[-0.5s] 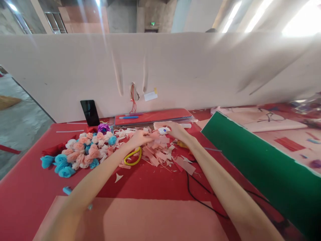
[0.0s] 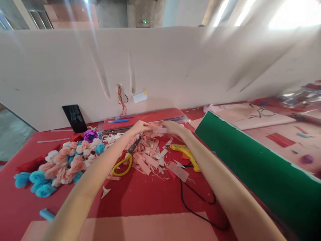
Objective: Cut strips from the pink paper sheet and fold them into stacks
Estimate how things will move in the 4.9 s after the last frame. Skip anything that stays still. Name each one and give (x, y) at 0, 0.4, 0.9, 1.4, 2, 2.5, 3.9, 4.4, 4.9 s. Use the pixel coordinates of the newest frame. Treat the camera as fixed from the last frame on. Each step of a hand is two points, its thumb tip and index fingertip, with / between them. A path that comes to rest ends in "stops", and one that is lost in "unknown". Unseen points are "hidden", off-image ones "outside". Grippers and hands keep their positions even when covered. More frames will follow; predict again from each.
long pink paper sheet: (125, 229) (125, 229) (125, 229) (125, 229) (125, 229) (129, 222) (89, 222) (88, 220) (86, 222)
light blue pen-shaped tool: (50, 217) (50, 217) (50, 217) (50, 217) (50, 217) (63, 215) (109, 142) stops
small white oval device: (164, 130) (171, 126) (163, 132) stops
left hand: (152, 128)/(150, 129) (161, 127)/(159, 126) (159, 129)/(156, 126) (136, 148)/(141, 149) outside outside outside/(62, 233) (75, 231)/(82, 229) (70, 230)/(77, 227)
right hand: (159, 131)/(158, 128) (169, 128)/(169, 125) (161, 135)/(160, 130) (160, 133)/(159, 128) (114, 185)/(111, 187) (73, 221)/(80, 211) (140, 223)/(137, 207) (135, 213)/(131, 214) (130, 179)/(128, 174)

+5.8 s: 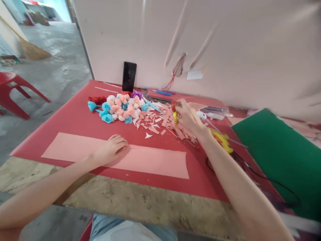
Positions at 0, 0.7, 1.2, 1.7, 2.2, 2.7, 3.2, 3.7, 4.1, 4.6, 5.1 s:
long pink paper sheet: (119, 155) (108, 151) (106, 150) (110, 151) (101, 144) (106, 144) (109, 143) stops
scissors with yellow and red handles: (175, 112) (193, 140) (169, 150) (196, 149) (184, 146) (183, 149) (182, 150) (188, 148) (189, 152) stops
left hand: (127, 147)/(129, 149) (124, 145)/(129, 140) (172, 155)/(164, 162) (158, 155)/(159, 149) (141, 136)/(142, 136) (142, 136)/(140, 137) (141, 140)/(144, 138) (154, 137)/(155, 135) (154, 145)/(165, 139) (155, 142)/(160, 135) (155, 140)/(156, 137)
right hand: (176, 114)/(172, 113) (195, 159)/(188, 156) (176, 178)/(167, 179) (189, 152)/(184, 144) (190, 150)/(182, 136) (187, 150)/(180, 140) (187, 151)/(179, 143) (193, 149)/(188, 139) (194, 153)/(188, 144) stops

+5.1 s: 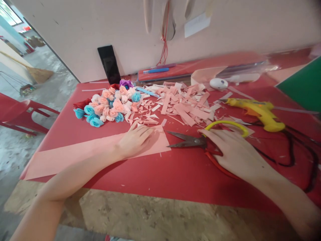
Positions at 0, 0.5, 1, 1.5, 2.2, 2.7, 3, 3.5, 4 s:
scissors with yellow and red handles: (204, 143) (203, 143) (198, 145) (195, 150) (196, 152) (194, 149) (195, 150) (198, 152) (202, 155)
left hand: (152, 136)/(154, 132) (150, 133)/(153, 134) (154, 129)/(155, 132) (157, 128)/(158, 131) (156, 131)/(162, 138) (158, 138)/(165, 135) stops
right hand: (212, 144)/(200, 131) (216, 142)/(202, 131) (212, 144)/(192, 134) (212, 148)/(187, 140) (213, 151)/(188, 142) (209, 147)/(185, 140) (208, 149)/(186, 142) (209, 149)/(189, 144) (219, 153)/(193, 141)

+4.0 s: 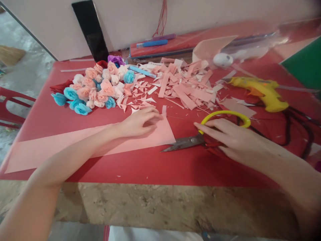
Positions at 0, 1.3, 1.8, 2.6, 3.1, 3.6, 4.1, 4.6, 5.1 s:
scissors with yellow and red handles: (201, 140) (200, 142) (190, 141) (190, 142) (190, 142) (182, 142) (181, 144) (183, 146) (185, 143)
left hand: (154, 125)/(163, 121) (153, 126)/(164, 121) (153, 125)/(163, 122) (154, 125)/(163, 121) (154, 125)/(163, 121) (154, 125)/(163, 121) (154, 126)/(163, 121) (155, 125)/(163, 121) (146, 126)/(155, 119)
right hand: (218, 136)/(193, 125) (219, 139)/(192, 126) (210, 139)/(186, 129) (208, 139)/(184, 133) (208, 141)/(183, 126) (198, 141)/(174, 129) (196, 141)/(175, 132) (198, 144)/(178, 134) (199, 139)/(179, 133)

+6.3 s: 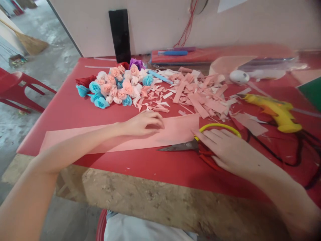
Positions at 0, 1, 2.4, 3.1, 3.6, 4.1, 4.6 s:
long pink paper sheet: (120, 138) (121, 137) (121, 137) (122, 137) (123, 137) (136, 136) (144, 135)
scissors with yellow and red handles: (197, 145) (201, 150) (196, 150) (182, 148) (184, 152) (200, 151) (209, 151)
left hand: (159, 130)/(163, 131) (162, 131)/(165, 132) (163, 132)/(166, 132) (162, 131)/(166, 132) (162, 132)/(167, 132) (156, 131)/(159, 130) (153, 134)/(157, 129)
right hand: (214, 144)/(194, 133) (216, 152)/(196, 134) (205, 152)/(192, 139) (192, 146)/(177, 137) (193, 149)/(177, 143) (208, 147)/(192, 143) (218, 151)/(201, 140)

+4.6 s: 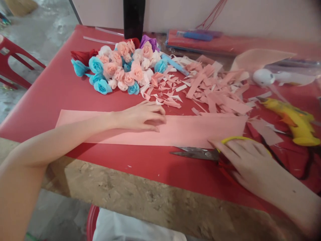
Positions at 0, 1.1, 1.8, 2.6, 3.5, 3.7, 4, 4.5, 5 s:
long pink paper sheet: (149, 130) (152, 131) (152, 130) (156, 130) (156, 130) (156, 130) (155, 130) (155, 130) (173, 136)
scissors with yellow and red handles: (218, 155) (205, 150) (201, 151) (195, 149) (180, 147) (181, 147) (182, 152) (186, 153) (209, 159)
right hand: (228, 156)/(211, 143) (216, 146)/(200, 139) (212, 149)/(199, 139) (205, 148)/(190, 141) (186, 147)/(177, 136) (190, 147)/(178, 137) (191, 148)/(178, 141) (196, 151)/(180, 142) (221, 156)/(200, 147)

